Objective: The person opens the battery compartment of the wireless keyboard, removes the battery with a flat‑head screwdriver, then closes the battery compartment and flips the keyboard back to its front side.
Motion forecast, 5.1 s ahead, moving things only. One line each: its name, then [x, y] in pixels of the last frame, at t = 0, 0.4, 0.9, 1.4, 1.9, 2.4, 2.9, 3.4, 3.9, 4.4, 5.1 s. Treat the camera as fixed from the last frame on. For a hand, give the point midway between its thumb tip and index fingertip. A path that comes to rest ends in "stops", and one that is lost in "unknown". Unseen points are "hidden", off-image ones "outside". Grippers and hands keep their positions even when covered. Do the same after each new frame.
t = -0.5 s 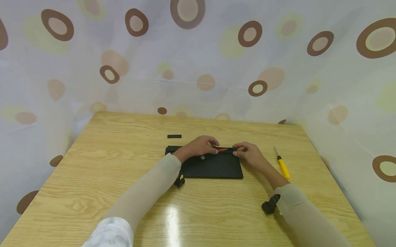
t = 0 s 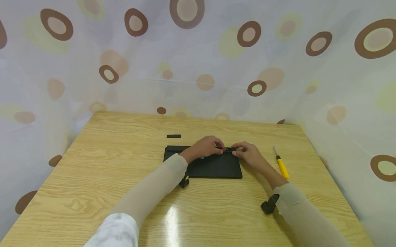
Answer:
red and black battery: [223, 149] [223, 149] [223, 147] [219, 141] [208, 134] [202, 137] stops
left hand: [228, 150] [228, 150] [229, 148] [224, 142] [212, 136] [206, 137] [207, 139] [206, 139] [190, 132] [180, 134] [181, 135]

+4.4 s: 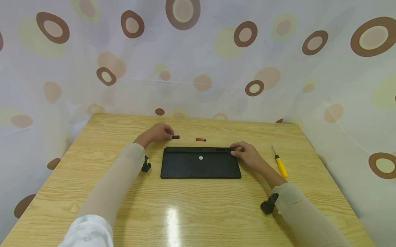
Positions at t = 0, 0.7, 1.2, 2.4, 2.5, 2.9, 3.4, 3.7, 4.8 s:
small black battery cover: [174, 137] [175, 136] [180, 136] [218, 144] [220, 145] [224, 148] stops
left hand: [179, 135] [179, 135] [185, 134] [222, 142] [224, 143] [228, 145] stops

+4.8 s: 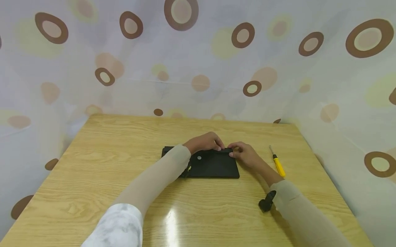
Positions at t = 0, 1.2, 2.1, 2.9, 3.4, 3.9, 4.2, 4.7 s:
black wireless keyboard: [200, 163] [200, 163] [200, 163] [206, 150] [209, 142] [216, 139] stops
left hand: [226, 148] [233, 147] [236, 149] [237, 122] [230, 107] [225, 102] stops
right hand: [232, 149] [238, 158] [239, 167] [248, 144] [245, 129] [238, 122] [235, 122] [234, 121]

